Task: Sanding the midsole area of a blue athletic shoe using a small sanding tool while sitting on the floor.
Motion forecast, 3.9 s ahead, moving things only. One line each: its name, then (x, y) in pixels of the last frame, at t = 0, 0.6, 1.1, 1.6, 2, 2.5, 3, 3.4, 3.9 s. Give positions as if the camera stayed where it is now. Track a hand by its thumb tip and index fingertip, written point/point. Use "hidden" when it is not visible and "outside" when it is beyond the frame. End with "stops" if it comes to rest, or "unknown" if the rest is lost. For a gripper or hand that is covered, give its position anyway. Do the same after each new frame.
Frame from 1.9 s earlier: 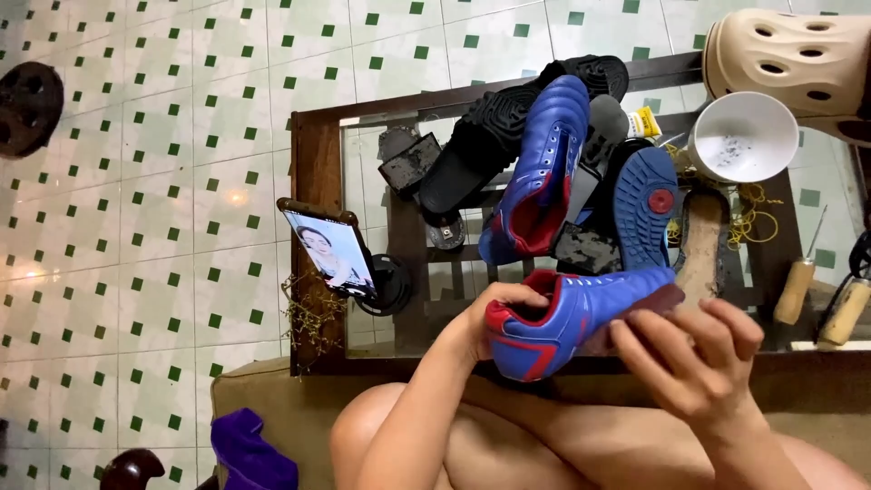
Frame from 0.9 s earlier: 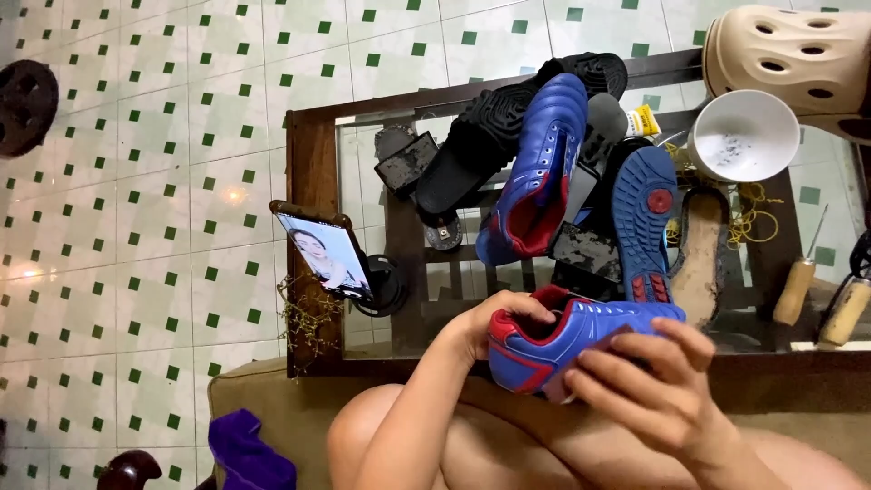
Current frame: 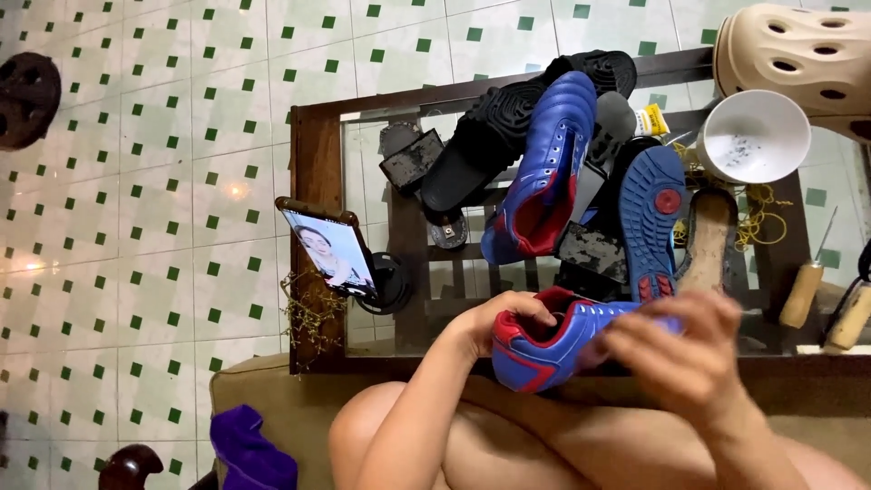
blue athletic shoe with red lining: (574, 338) (572, 337) (571, 343) (579, 347) (558, 330) (574, 343) (569, 368) stops
small reddish-brown sandpaper piece: (593, 355) (610, 342) (601, 369) (593, 384) (579, 361) (642, 290) (589, 317) (588, 323) (595, 329)
left hand: (542, 314)/(543, 320) (543, 314)/(546, 318) (539, 314)/(544, 318) (545, 316)/(545, 321) (536, 307)/(544, 299) (528, 351)/(543, 305) (487, 304)/(502, 278) (422, 280)/(340, 273) (489, 310)/(464, 273)
right hand: (601, 329)/(603, 331) (606, 330)/(616, 328) (589, 361)/(598, 356) (567, 397)/(573, 392) (599, 356)/(578, 350) (657, 287)/(641, 292) (623, 314)/(598, 318) (617, 324)/(595, 325) (618, 328)/(604, 330)

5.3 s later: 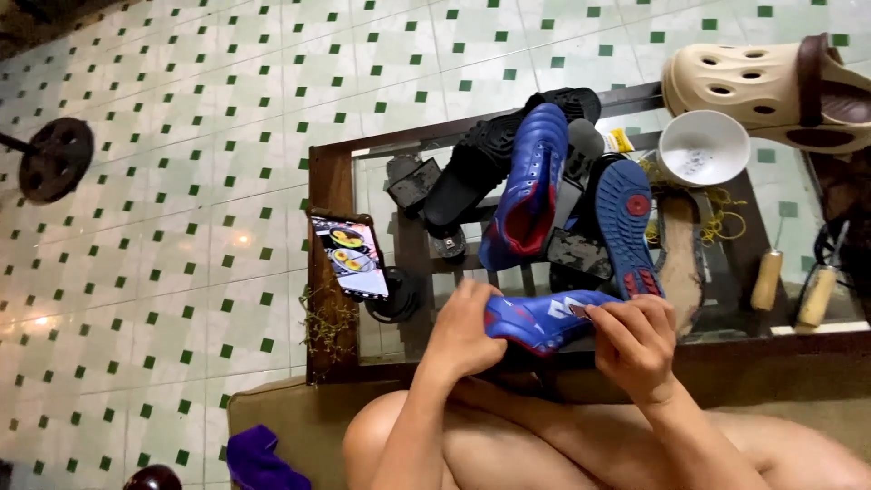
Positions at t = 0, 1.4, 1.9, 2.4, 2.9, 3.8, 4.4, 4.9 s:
blue athletic shoe with red lining: (547, 320) (513, 310) (546, 304) (507, 283) (533, 300) (552, 319) (539, 310) (539, 310)
small reddish-brown sandpaper piece: (577, 310) (590, 287) (629, 279) (630, 279) (634, 280) (562, 316) (568, 292) (562, 288)
left hand: (496, 346)/(500, 300) (466, 331)/(461, 287) (509, 324)/(492, 292) (467, 311)/(447, 277) (483, 325)/(465, 288) (512, 330)/(512, 287) unknown
right hand: (601, 311)/(587, 309) (611, 297)/(601, 287) (639, 288)/(636, 277) (636, 286)/(634, 279) (639, 291)/(634, 281) (583, 319)/(573, 309) (578, 294)/(574, 292) (575, 291)/(571, 289)

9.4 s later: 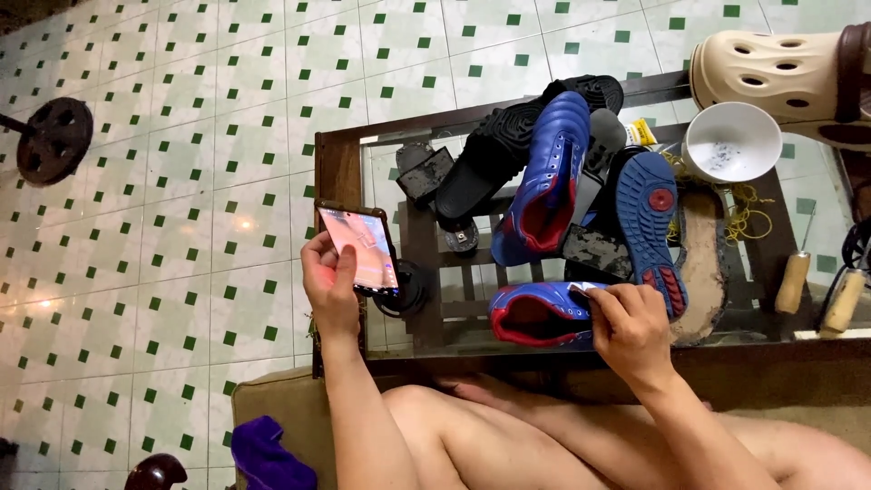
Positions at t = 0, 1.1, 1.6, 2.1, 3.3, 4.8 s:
blue athletic shoe with red lining: (550, 314) (554, 319) (570, 347) (572, 376) (589, 304) (594, 321)
small reddish-brown sandpaper piece: (578, 290) (578, 297) (597, 307) (597, 340) (599, 320) (608, 332)
left hand: (351, 249)/(334, 232) (535, 308)/(514, 286) (565, 314)/(554, 322) (575, 353)/(591, 353) (592, 355)/(597, 283) (589, 376)/(584, 285)
right hand: (591, 294)/(589, 290) (593, 299)/(587, 293) (614, 313)/(604, 304) (615, 352)/(609, 334) (621, 309)/(613, 307) (620, 318)/(610, 320)

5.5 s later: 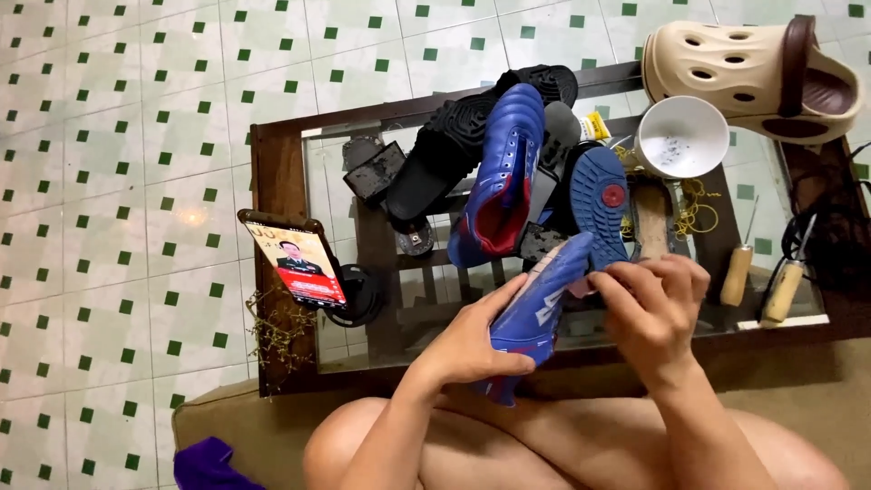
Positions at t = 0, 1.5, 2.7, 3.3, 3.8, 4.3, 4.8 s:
blue athletic shoe with red lining: (536, 313) (540, 305) (545, 313) (526, 332) (521, 318) (522, 327) (522, 326)
small reddish-brown sandpaper piece: (581, 286) (566, 293) (583, 281) (571, 288) (559, 308) (559, 297) (569, 289)
left hand: (532, 375)/(526, 276) (540, 368)/(529, 273) (538, 379)/(536, 280) (537, 355)/(538, 299) (540, 350)/(532, 291) (542, 359)/(534, 278) (547, 349)/(540, 266)
right hand: (607, 279)/(592, 280) (589, 281)/(577, 285) (608, 272)/(592, 276) (590, 278)/(579, 281) (583, 295)/(567, 298) (590, 289)/(567, 292) (593, 283)/(576, 284)

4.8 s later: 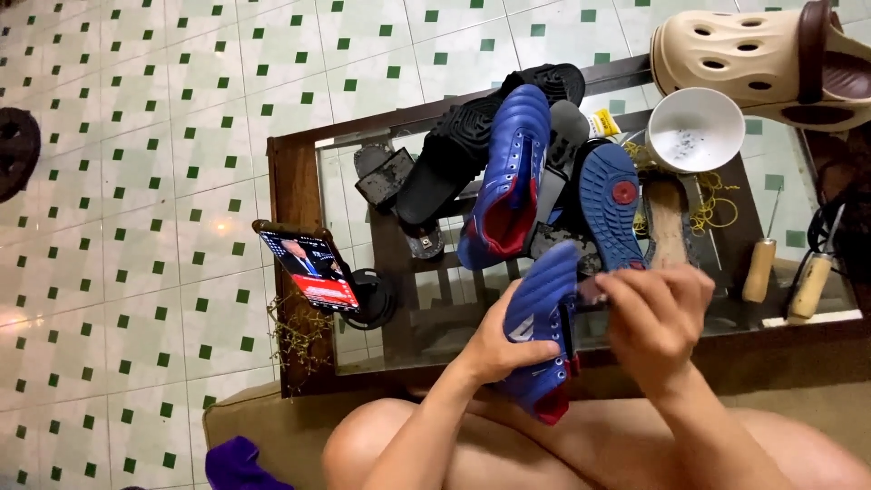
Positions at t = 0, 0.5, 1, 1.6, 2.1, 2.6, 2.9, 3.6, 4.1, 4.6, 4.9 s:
blue athletic shoe with red lining: (542, 327) (546, 326) (550, 324) (545, 316) (551, 320) (555, 316) (557, 319) (559, 334) (548, 337) (541, 337) (539, 339)
small reddish-brown sandpaper piece: (591, 289) (584, 306) (587, 296) (583, 303) (581, 302) (606, 272) (605, 272) (602, 289) (600, 259) (608, 271) (595, 270)
left hand: (568, 350)/(560, 265) (572, 355)/(561, 282) (572, 350)/(558, 284) (568, 340)/(544, 278) (571, 344)/(550, 283) (571, 345)/(546, 279) (572, 351)/(551, 282) (569, 364)/(562, 289) (569, 372)/(559, 290) (545, 356)/(546, 309) (553, 359)/(551, 310)
right hand: (615, 283)/(598, 284) (587, 306)/(572, 308) (595, 291)/(588, 285) (594, 296)/(584, 299) (578, 298)/(575, 305) (629, 262)/(608, 264) (620, 262)/(608, 264) (622, 292)/(610, 277) (632, 266)/(604, 261) (623, 273)/(609, 268) (613, 271)/(598, 269)

